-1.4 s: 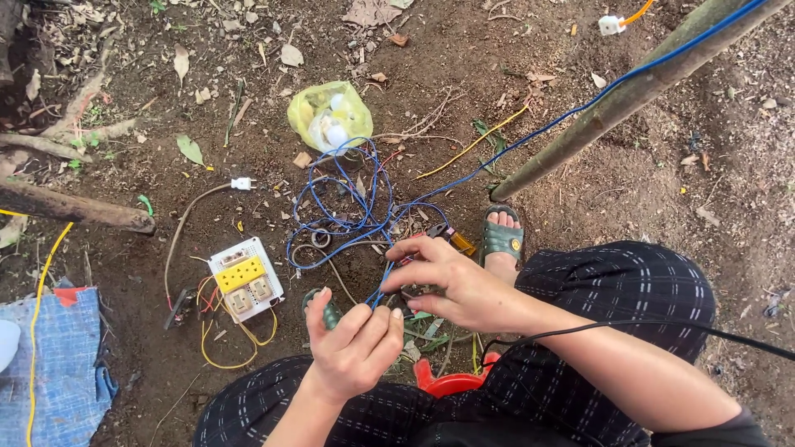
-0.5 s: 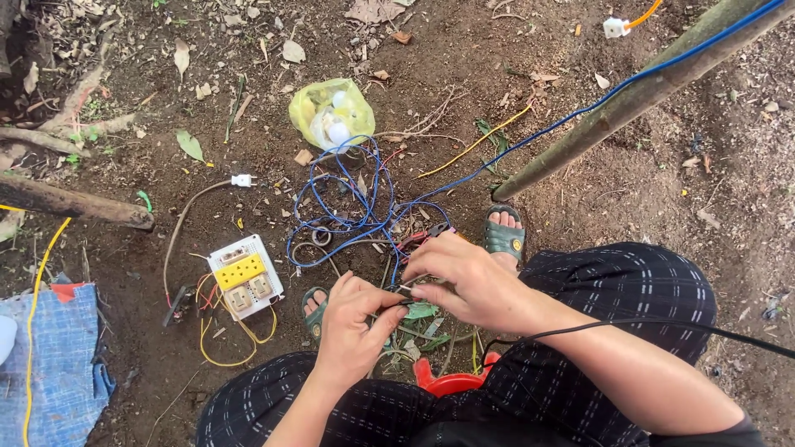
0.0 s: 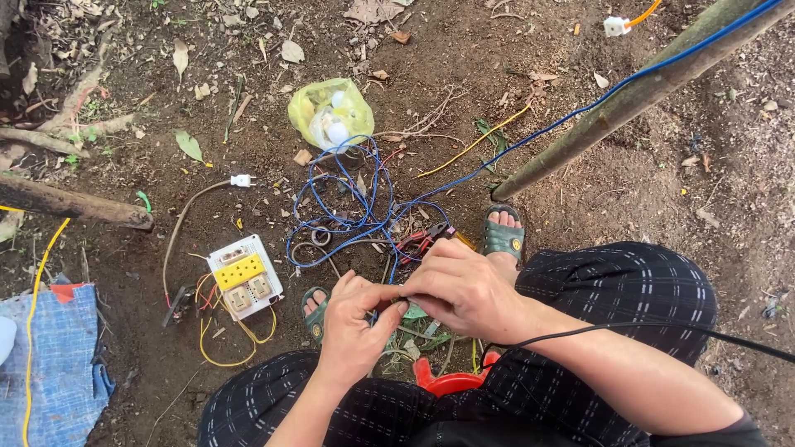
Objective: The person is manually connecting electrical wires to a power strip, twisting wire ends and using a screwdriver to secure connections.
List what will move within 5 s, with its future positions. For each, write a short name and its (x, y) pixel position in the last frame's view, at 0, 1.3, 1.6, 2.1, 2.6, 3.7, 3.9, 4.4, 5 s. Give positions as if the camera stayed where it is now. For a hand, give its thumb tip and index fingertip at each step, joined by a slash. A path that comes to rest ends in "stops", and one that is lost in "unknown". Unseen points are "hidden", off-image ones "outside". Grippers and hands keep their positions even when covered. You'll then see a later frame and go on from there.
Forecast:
tangled blue wire: (350, 214) (351, 214) (352, 214) (349, 212) (350, 215) (354, 215) (351, 214) (347, 207) (355, 172)
long brown cable: (437, 335) (438, 335) (439, 336) (434, 340) (438, 336) (440, 338) (439, 336) (431, 303) (419, 247)
left hand: (403, 310)/(405, 298) (397, 303)/(403, 299) (400, 302)/(402, 300) (403, 298)/(402, 295) (396, 292)/(391, 303) (389, 306)/(389, 312) (390, 306)/(389, 306) (361, 285)/(363, 281) (333, 286)/(332, 277)
right hand: (415, 296)/(404, 289) (421, 285)/(412, 266) (408, 292)/(406, 282) (404, 300)/(403, 291) (408, 288)/(400, 274) (407, 308)/(400, 295) (403, 306)/(401, 294) (427, 221)/(420, 212) (458, 240)/(468, 228)

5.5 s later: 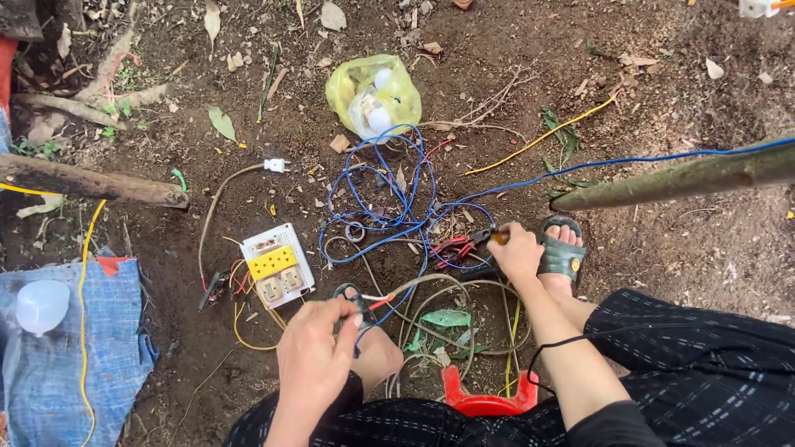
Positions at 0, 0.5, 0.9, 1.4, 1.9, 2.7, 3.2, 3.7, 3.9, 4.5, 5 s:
amber lighter: (499, 235) (422, 294) (413, 343) (415, 343) (437, 349) (445, 366) (447, 363) (450, 359) (451, 358) (451, 370) (452, 369)
tangled blue wire: (383, 207) (371, 236) (370, 258) (374, 255) (375, 258) (373, 256) (373, 261) (374, 257) (376, 248) stops
long brown cable: (453, 304) (437, 353) (483, 359) (490, 359) (493, 361) (454, 405) (450, 419) (448, 409) (495, 342) (494, 337) (497, 335)
left hand: (352, 324)/(352, 313) (344, 311)/(355, 305) (372, 324)/(376, 316) (385, 335)/(388, 332) (382, 338)/(385, 336) (399, 347)/(403, 334) (400, 354)/(410, 341) (400, 338)/(407, 332) (395, 334)/(403, 324) (414, 346)/(427, 339) (417, 348)/(427, 338)
right hand: (493, 242)/(502, 232) (427, 291)/(422, 267) (416, 295)/(400, 325) (418, 300)/(396, 322) (397, 343)/(418, 312) (422, 343)/(416, 314) (417, 366)/(414, 362) (414, 355)/(417, 343) (440, 355)/(434, 318) (455, 333)/(437, 355) (457, 331)/(438, 351)

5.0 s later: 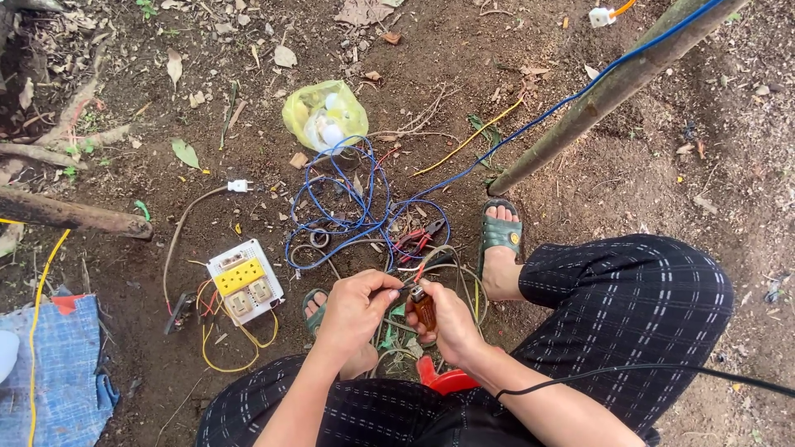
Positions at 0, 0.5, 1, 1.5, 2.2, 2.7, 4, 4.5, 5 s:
amber lighter: (424, 307) (426, 316) (444, 294) (438, 319) (433, 309) (431, 302) (442, 286) (445, 285) (450, 289)
long brown cable: (457, 273) (445, 257) (436, 333) (432, 332) (456, 270) stops
left hand: (391, 298)/(399, 287) (396, 299)/(404, 296) (391, 303)/(389, 279) (392, 296)/(375, 255) (393, 291)/(395, 292) (395, 295)/(392, 292) (397, 297)/(399, 300) (401, 301)/(406, 306) (405, 304)/(408, 304)
right hand: (425, 283)/(411, 304) (400, 291)/(405, 292) (419, 296)/(410, 284) (418, 287)/(419, 282) (440, 277)/(417, 295) (435, 279)/(416, 299) (413, 295)/(409, 271) (418, 282)/(417, 278) (415, 284)/(417, 287)

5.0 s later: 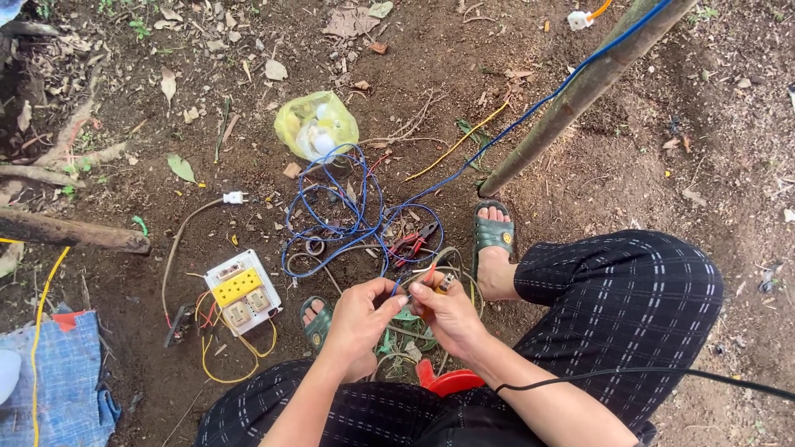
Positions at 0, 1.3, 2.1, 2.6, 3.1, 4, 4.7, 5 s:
amber lighter: (445, 286) (424, 237) (403, 280) (420, 256) (441, 234) (446, 186) (420, 261) (441, 225)
tangled blue wire: (342, 219) (328, 191) (331, 190) (331, 190) (331, 190) (331, 190) (341, 199) (348, 202)
long brown cable: (452, 266) (407, 290) (374, 246) (378, 227) (433, 225) (420, 231) (421, 301) (431, 289)
left hand: (400, 303)/(403, 302) (356, 250)/(356, 215) (338, 206)/(354, 208) (316, 207)/(329, 191) (367, 222)/(367, 200) (429, 262)/(446, 250) (362, 239)/(381, 238) (391, 258)/(403, 257)
right hand: (410, 282)/(413, 285) (393, 248)/(394, 245) (404, 290)/(392, 287) (439, 254)/(422, 263) (446, 244)/(446, 241) (417, 193)/(400, 191) (401, 274)/(401, 276) (416, 244)/(393, 239)

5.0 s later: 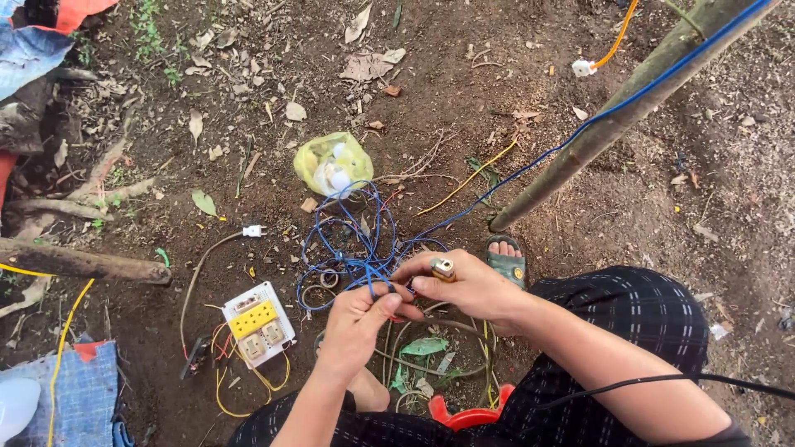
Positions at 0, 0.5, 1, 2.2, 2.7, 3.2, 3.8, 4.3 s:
amber lighter: (443, 269) (441, 267) (421, 272) (427, 261) (421, 245) (420, 254) (414, 266) (425, 263)
tangled blue wire: (355, 246) (359, 244) (348, 276) (353, 270) (360, 251) (350, 241) (353, 239) (356, 237)
long brown cable: (435, 333) (447, 338) (433, 323) hidden hidden hidden hidden (399, 267)
left hand: (395, 301)/(407, 300) (399, 302)/(419, 295) (401, 306)/(408, 302) (408, 282)/(420, 283) unknown
right hand: (419, 288)/(397, 283) (406, 289)/(402, 285) (403, 298)/(405, 302) (405, 285)/(402, 289) (402, 267)/(402, 272) (397, 276)/(383, 269) (403, 289)/(404, 288) (411, 286)/(412, 288)

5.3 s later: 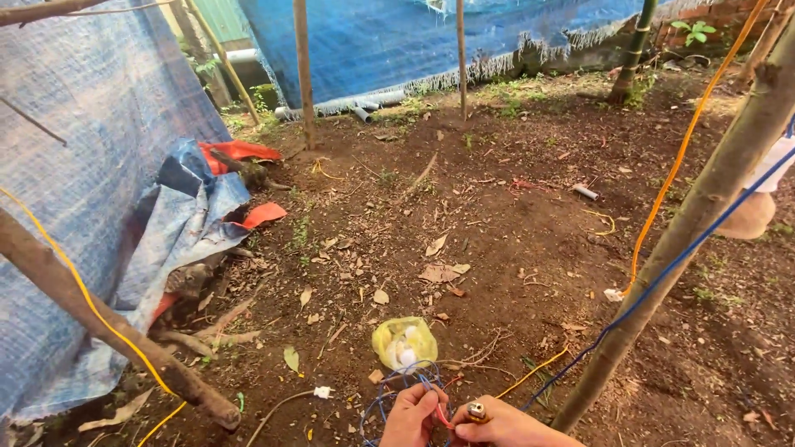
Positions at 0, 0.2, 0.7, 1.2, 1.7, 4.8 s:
amber lighter: (477, 412) (475, 408) (490, 399) (584, 313) (510, 358) (433, 439)
tangled blue wire: (395, 400) (387, 402) (403, 387) (412, 375) (414, 382) (403, 380)
long brown cable: (450, 426) (449, 424) outside (511, 407) outside outside
left hand: (435, 394)/(442, 398) (432, 393)/(437, 396) (429, 376)/(449, 374) (478, 434)/(479, 409) (412, 412)/(409, 390) unknown
right hand: (461, 434)/(456, 438) (459, 429)/(455, 437) (472, 416)/(468, 424) (557, 296)/(546, 304) (515, 347)/(495, 323) outside

